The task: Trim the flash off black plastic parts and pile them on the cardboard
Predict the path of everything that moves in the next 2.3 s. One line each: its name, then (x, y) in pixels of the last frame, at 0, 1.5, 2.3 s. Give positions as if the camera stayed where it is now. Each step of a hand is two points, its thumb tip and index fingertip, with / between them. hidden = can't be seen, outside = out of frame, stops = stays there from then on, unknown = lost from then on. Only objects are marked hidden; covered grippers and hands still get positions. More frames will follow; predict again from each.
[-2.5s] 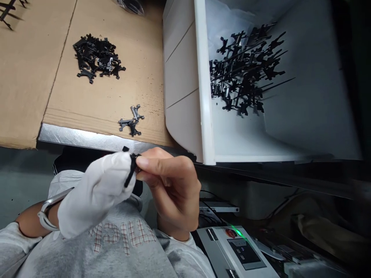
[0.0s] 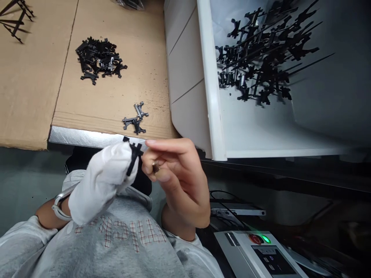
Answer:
metal utility knife: (155, 166) (141, 163) (144, 160)
left hand: (134, 154)/(126, 176) (133, 145)/(136, 171) (133, 149)/(138, 170)
right hand: (147, 172)/(142, 147) (146, 156)/(144, 162) (110, 176)/(138, 142)

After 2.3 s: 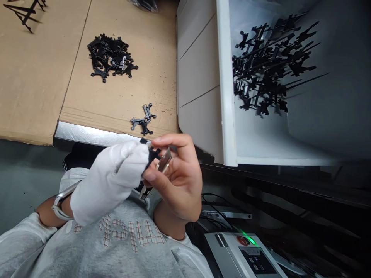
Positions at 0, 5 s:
black forked plastic part: (151, 155) (145, 165)
right hand: (126, 177)/(157, 145) (156, 168)/(150, 159)

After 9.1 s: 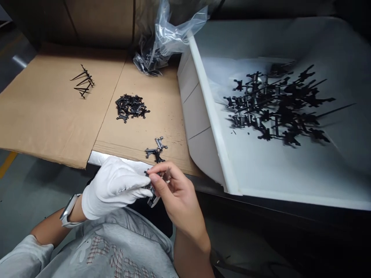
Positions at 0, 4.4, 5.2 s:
black forked plastic part: (158, 157) (174, 185) (182, 181)
metal utility knife: (155, 195) (186, 198) (198, 199)
right hand: (145, 169)/(146, 176) (165, 199)/(180, 175) (188, 201)/(191, 172)

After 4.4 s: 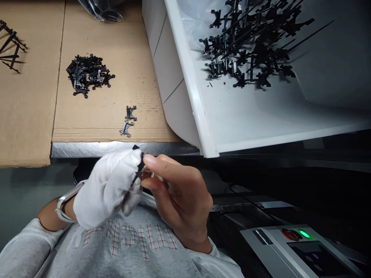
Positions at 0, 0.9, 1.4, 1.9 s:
black forked plastic part: (140, 163) (146, 158) (145, 155) (142, 157)
metal utility knife: (153, 176) (164, 176) (167, 163) (167, 162)
right hand: (135, 180)/(137, 152) (155, 179)/(153, 145) (133, 177)/(144, 149) (125, 183)/(143, 156)

